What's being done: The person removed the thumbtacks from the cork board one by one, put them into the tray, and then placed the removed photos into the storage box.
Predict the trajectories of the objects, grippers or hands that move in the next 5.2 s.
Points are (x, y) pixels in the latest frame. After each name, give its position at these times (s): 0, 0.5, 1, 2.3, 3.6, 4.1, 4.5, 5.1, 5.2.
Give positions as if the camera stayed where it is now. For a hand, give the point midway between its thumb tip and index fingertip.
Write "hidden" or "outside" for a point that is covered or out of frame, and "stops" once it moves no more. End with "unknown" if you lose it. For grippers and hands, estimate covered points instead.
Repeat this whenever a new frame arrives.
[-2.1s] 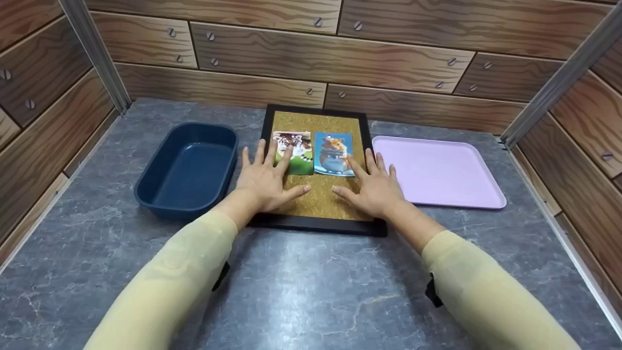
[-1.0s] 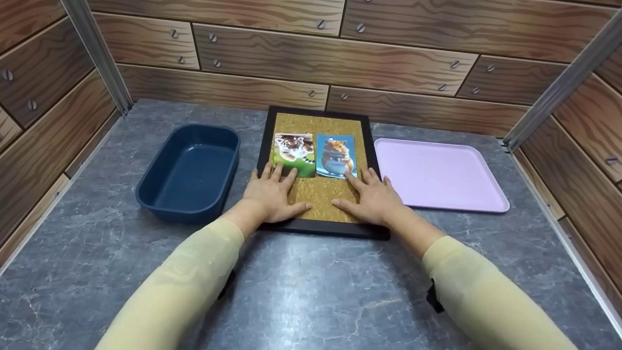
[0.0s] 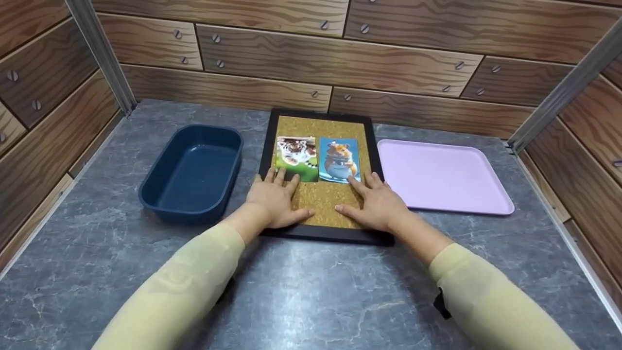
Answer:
black-framed cork board: (323, 174) (323, 179) (323, 182) (323, 190) (325, 198) (325, 201) (324, 204) stops
small metal thumbtack: hidden hidden (334, 148) (335, 154) (336, 160) (336, 163) stops
right hand: (352, 195) (353, 199) (353, 204) (354, 214) (357, 223) (357, 226) (358, 229) stops

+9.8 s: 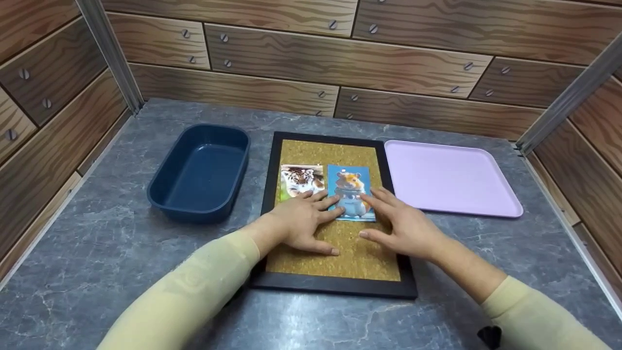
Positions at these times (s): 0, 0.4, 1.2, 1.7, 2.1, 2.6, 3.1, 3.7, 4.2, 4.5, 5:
right hand: (368, 217) (367, 197) (363, 162) (358, 163) (354, 167) (352, 170) (352, 174) stops

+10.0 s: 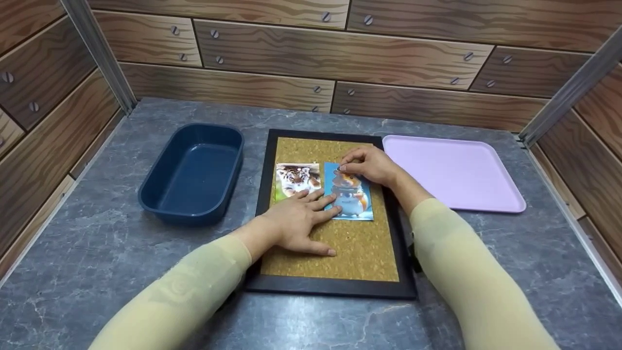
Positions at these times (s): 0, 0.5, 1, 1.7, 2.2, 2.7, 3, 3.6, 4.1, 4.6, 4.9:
small metal thumbtack: (337, 169) (339, 165) (341, 159) (359, 150) (376, 145) (390, 147) (397, 148) (407, 156) (409, 164) (407, 169) (406, 172)
right hand: (348, 173) (350, 169) (351, 164) (369, 154) (385, 151) (400, 153) (406, 155) (415, 162) (417, 169) (416, 173) (414, 177)

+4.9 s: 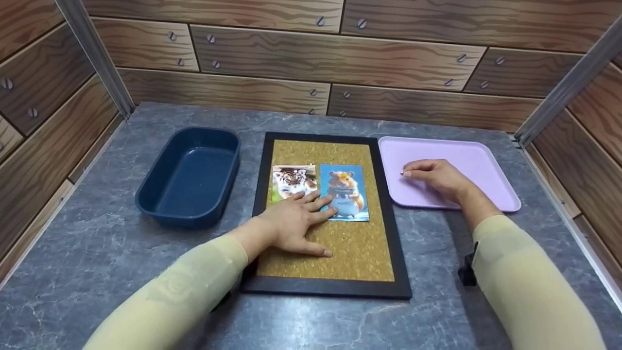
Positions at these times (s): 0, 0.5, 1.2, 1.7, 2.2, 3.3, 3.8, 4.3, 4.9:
right hand: (409, 178) (408, 181) (408, 182) (408, 180) (410, 177) (411, 164) (394, 161) (380, 163) (372, 166)

